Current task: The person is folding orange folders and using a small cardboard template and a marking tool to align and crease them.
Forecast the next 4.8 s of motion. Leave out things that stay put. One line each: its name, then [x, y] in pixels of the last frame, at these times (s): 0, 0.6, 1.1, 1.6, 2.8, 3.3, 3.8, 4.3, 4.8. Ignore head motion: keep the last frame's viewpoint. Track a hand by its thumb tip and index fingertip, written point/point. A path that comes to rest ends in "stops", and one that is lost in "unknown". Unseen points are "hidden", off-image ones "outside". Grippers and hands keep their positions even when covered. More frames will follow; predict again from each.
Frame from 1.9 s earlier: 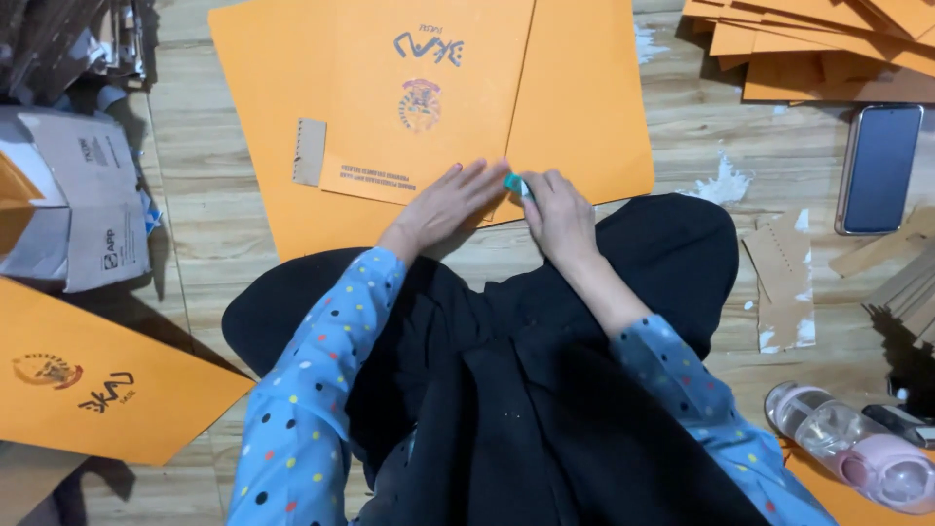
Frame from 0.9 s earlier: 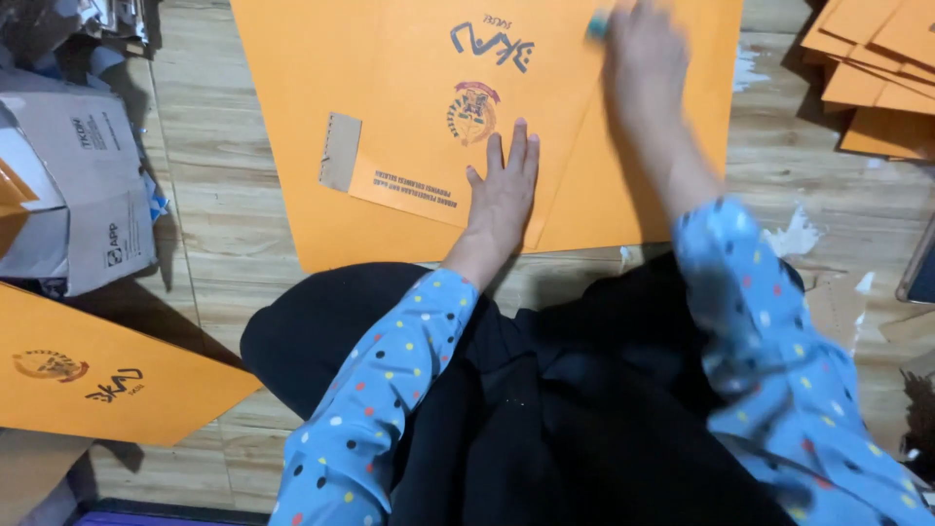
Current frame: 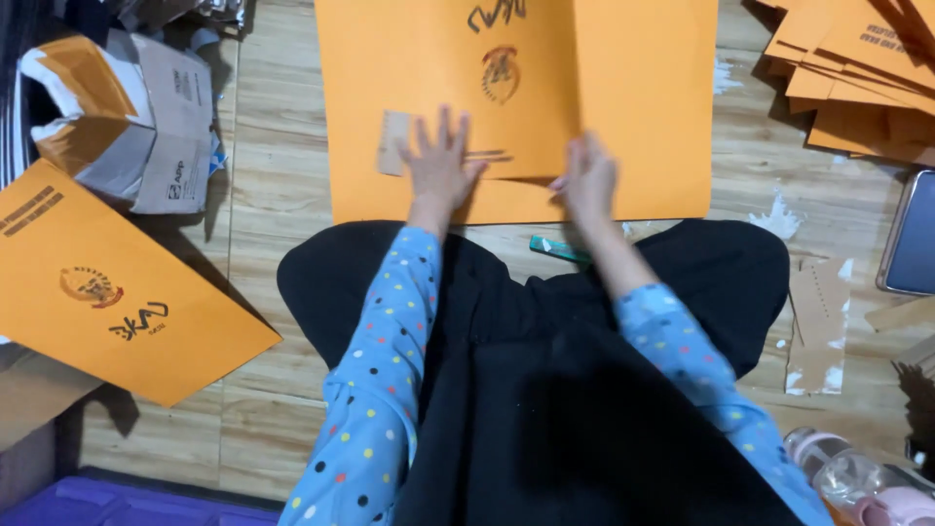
orange printed folder: [497, 76] [931, 44] [918, 3] stops
orange printed folder: [636, 102] [636, 102] [512, 99] [517, 105] [528, 134] [527, 137] [526, 135] [526, 131] [515, 125]
left hand: [485, 161]/[467, 117] [526, 230]/[534, 191] [521, 225]/[527, 206] [519, 218]/[539, 193] [600, 299]/[599, 276] [599, 301]/[598, 277] unknown
right hand: [574, 144]/[578, 140] [924, 114]/outside [689, 153]/[696, 155] [690, 161]/[710, 160] [683, 177]/[691, 174] [681, 179]/[691, 176] [680, 179]/[690, 175] [684, 177]/[693, 172] [598, 190]/[621, 174]

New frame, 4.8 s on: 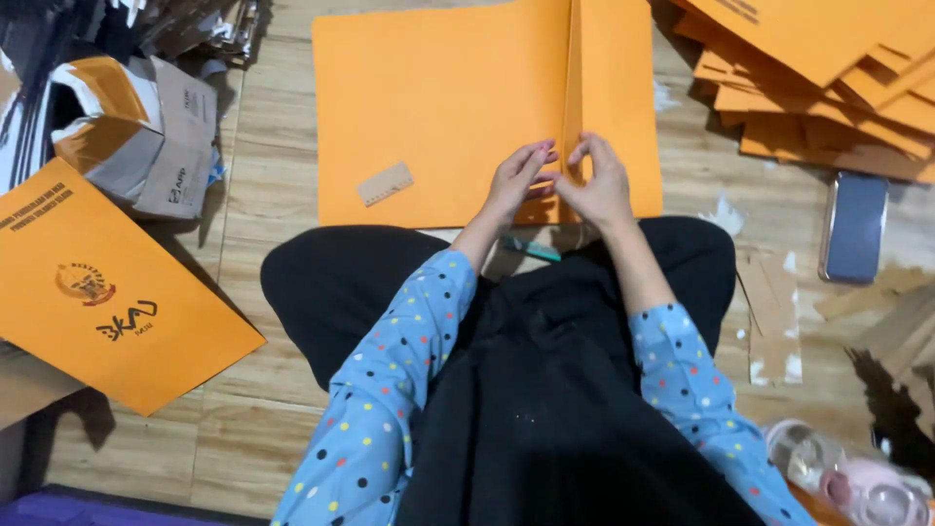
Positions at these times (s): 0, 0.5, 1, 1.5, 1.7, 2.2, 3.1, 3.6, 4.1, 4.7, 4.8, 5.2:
orange printed folder: [482, 117] [484, 98] [481, 100] [479, 112] [480, 108] [513, 105] [570, 72] [567, 46] [590, 65] [535, 120] stops
left hand: [545, 158]/[549, 149] [557, 144]/[557, 143] [561, 151]/[558, 146] [542, 165]/[548, 163] [547, 162]/[550, 169] [430, 178]/[390, 149] [372, 88]/[347, 64] [384, 94]/[360, 69] [400, 93]/[387, 74] [470, 141]/[449, 142] [480, 150]/[459, 139] [474, 139]/[460, 126]
right hand: [559, 179]/[577, 163] [549, 158]/[573, 133] [563, 163]/[568, 134] [596, 151]/[600, 119] [576, 107]/[616, 84] [675, 103]/[674, 96] [753, 119]/[782, 98] [726, 133]/[748, 123] [796, 96]/[809, 113] [501, 176]/[496, 158] [486, 185]/[484, 164] [544, 118]/[591, 73]

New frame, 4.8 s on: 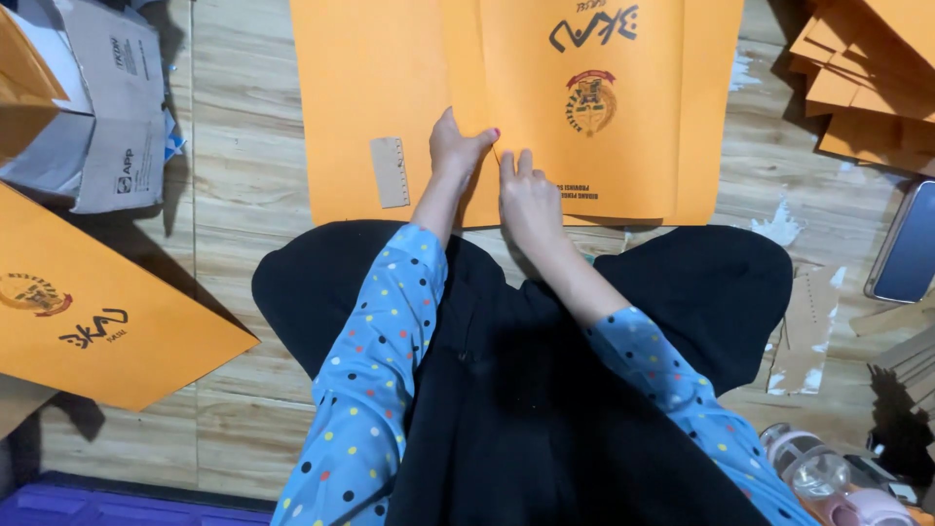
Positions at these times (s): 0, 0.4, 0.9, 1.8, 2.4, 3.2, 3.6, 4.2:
orange printed folder: [570, 102] [577, 103] [571, 107] [569, 113] [569, 117] [564, 126] stops
small cardboard template: [390, 171] [390, 171] [390, 171] [414, 176] [431, 180] [473, 180] stops
left hand: [504, 129]/[477, 110] [499, 119]/[480, 97] [495, 120]/[478, 99] [426, 195]/[405, 110] [437, 217]/[425, 143] [471, 218]/[475, 148] stops
right hand: [512, 182]/[511, 156] [593, 105]/[667, 52] [584, 113]/[657, 57] [574, 117]/[646, 63] stops

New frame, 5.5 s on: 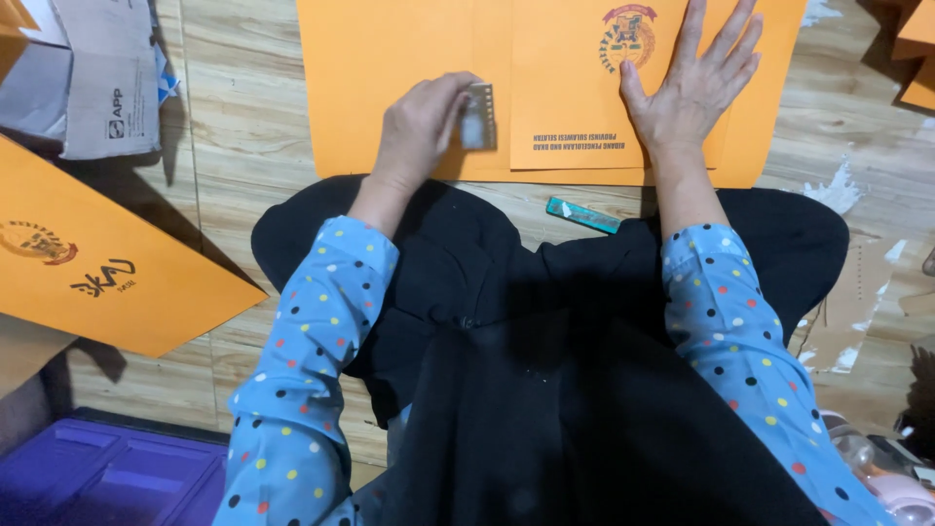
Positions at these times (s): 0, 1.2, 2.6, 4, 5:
small cardboard template: [478, 117] [499, 125] [495, 128] [498, 124] [497, 119]
left hand: [466, 103]/[477, 89] [495, 121]/[496, 75] [484, 172]/[492, 91] [511, 166]/[502, 104] [505, 159]/[503, 107]

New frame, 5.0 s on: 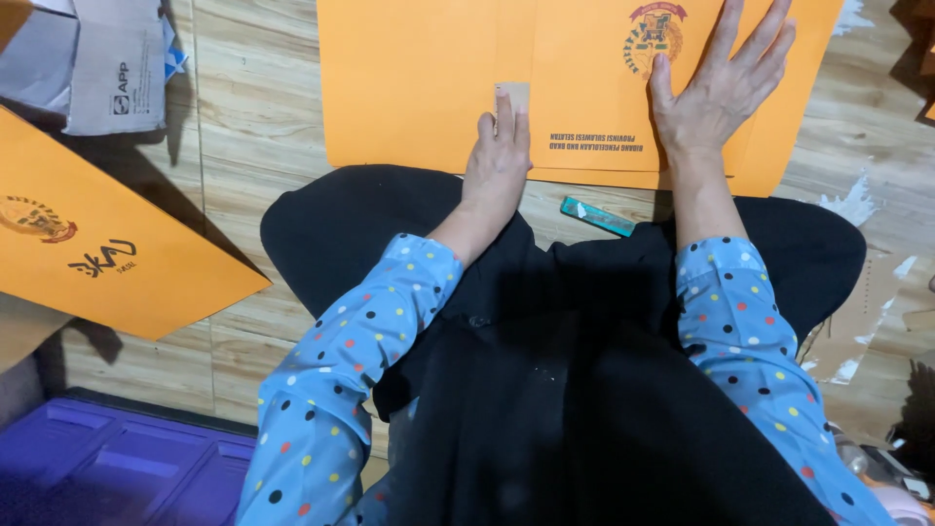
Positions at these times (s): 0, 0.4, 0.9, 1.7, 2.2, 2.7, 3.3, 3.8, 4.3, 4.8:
left hand: [518, 158]/[520, 105] [522, 160]/[521, 111] [526, 165]/[521, 113] [525, 164]/[521, 113] [526, 166]/[521, 114] [526, 166]/[519, 114] [495, 143]/[513, 117] [500, 155]/[514, 125] [499, 167]/[515, 122] [498, 169]/[515, 106]

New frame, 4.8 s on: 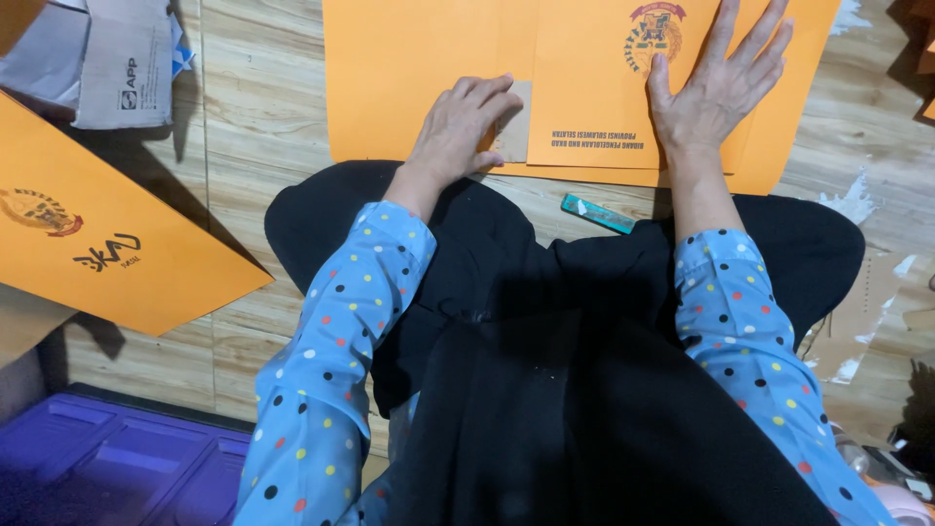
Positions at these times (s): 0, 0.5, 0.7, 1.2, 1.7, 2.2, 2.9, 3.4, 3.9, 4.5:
left hand: [499, 165]/[517, 102] [490, 153]/[529, 119] [488, 150]/[525, 119] [493, 144]/[531, 122] [493, 154]/[532, 121] [521, 166]/[531, 124] stops

